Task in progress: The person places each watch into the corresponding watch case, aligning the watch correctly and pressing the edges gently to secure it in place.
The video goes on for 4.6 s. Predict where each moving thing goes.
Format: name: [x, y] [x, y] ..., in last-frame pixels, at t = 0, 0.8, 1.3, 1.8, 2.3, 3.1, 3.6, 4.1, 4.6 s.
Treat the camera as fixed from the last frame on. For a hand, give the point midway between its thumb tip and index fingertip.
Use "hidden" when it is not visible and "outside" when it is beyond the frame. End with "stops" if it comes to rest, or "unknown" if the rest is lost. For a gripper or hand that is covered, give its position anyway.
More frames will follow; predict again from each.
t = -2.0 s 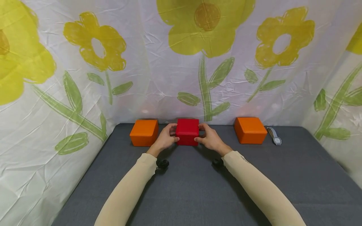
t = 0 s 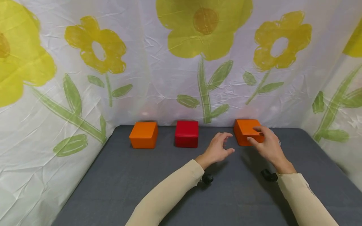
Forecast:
orange watch case: [249, 132] [249, 132] [250, 132] [249, 135] [242, 137] [239, 142] [238, 142] stops
left hand: [230, 143] [242, 138] [242, 135] [239, 136] [231, 137] [226, 141] [224, 143] [221, 146] [222, 146]
right hand: [247, 133] [256, 132] [257, 134] [254, 138] [248, 141] [244, 146] stops

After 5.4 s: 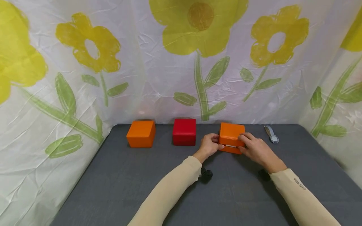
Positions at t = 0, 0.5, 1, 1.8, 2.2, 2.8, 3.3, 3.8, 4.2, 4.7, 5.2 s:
left hand: [219, 142] [218, 142] [218, 142] [219, 142] [219, 142] [221, 136] [226, 136] [227, 138] stops
right hand: [234, 144] [236, 139] [237, 127] [238, 114] [238, 113] [257, 119] [264, 129] [267, 135] [267, 137] stops

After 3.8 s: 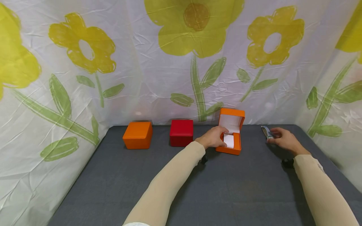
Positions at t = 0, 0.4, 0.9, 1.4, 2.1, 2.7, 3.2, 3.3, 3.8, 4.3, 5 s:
gray-blue wristwatch: [269, 135] [269, 136] [269, 136] [269, 137] [267, 135] [255, 134] [244, 138] [241, 139] [227, 143] [221, 148] [218, 142]
white watch cushion: [228, 141] [229, 141] [229, 141] [229, 141] [230, 139] [230, 141] [222, 146] [221, 147] [217, 148] [213, 148] [211, 143]
left hand: [224, 139] [225, 140] [225, 140] [226, 141] [227, 138] [227, 140] [218, 144] [217, 144] [212, 145] [208, 145] [205, 141]
right hand: [264, 135] [264, 137] [264, 138] [265, 138] [263, 135] [252, 134] [240, 138] [238, 139] [224, 143] [219, 147] [213, 146]

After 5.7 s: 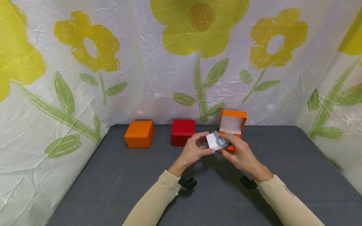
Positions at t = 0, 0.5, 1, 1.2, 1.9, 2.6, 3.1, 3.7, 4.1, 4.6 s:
gray-blue wristwatch: [222, 141] [220, 139] [219, 144] [220, 148] [219, 150] [217, 152] [217, 150] [218, 148] stops
white watch cushion: [214, 142] [214, 141] [213, 142] [214, 145] [214, 147] [216, 148] stops
left hand: [208, 141] [208, 140] [206, 141] [207, 143] [208, 145] [209, 147] stops
right hand: [217, 144] [217, 143] [216, 143] [216, 145] [216, 148] [213, 150] [213, 151] [214, 149] [214, 145] [215, 146]

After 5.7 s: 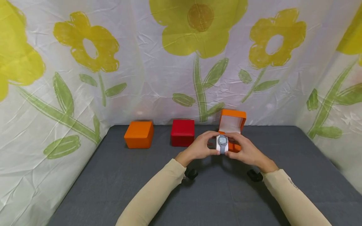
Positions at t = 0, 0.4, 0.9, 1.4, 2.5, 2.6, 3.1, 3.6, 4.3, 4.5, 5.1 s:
gray-blue wristwatch: [222, 141] [228, 139] [231, 137] [231, 138] [231, 138] [231, 139] stops
white watch cushion: [222, 145] [227, 142] stops
left hand: [217, 143] [222, 140] [225, 139] [226, 139] [224, 140] [224, 139] [219, 142] stops
right hand: [221, 144] [226, 141] [229, 139] [228, 140] [231, 137] [234, 133] [241, 115] [236, 115] [236, 120] [236, 125] [234, 138]

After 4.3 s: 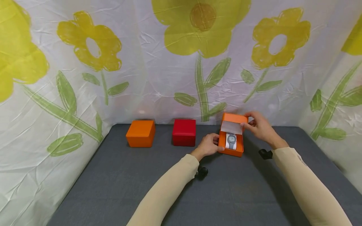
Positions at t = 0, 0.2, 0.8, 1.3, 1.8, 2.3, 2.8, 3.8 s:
left hand: [219, 143] [219, 143] [219, 142] [219, 140] [219, 139] [219, 140] [219, 138] [215, 132]
right hand: [238, 120] [238, 126] [236, 138] [235, 143] [234, 144] [235, 145] [238, 141] [233, 134]

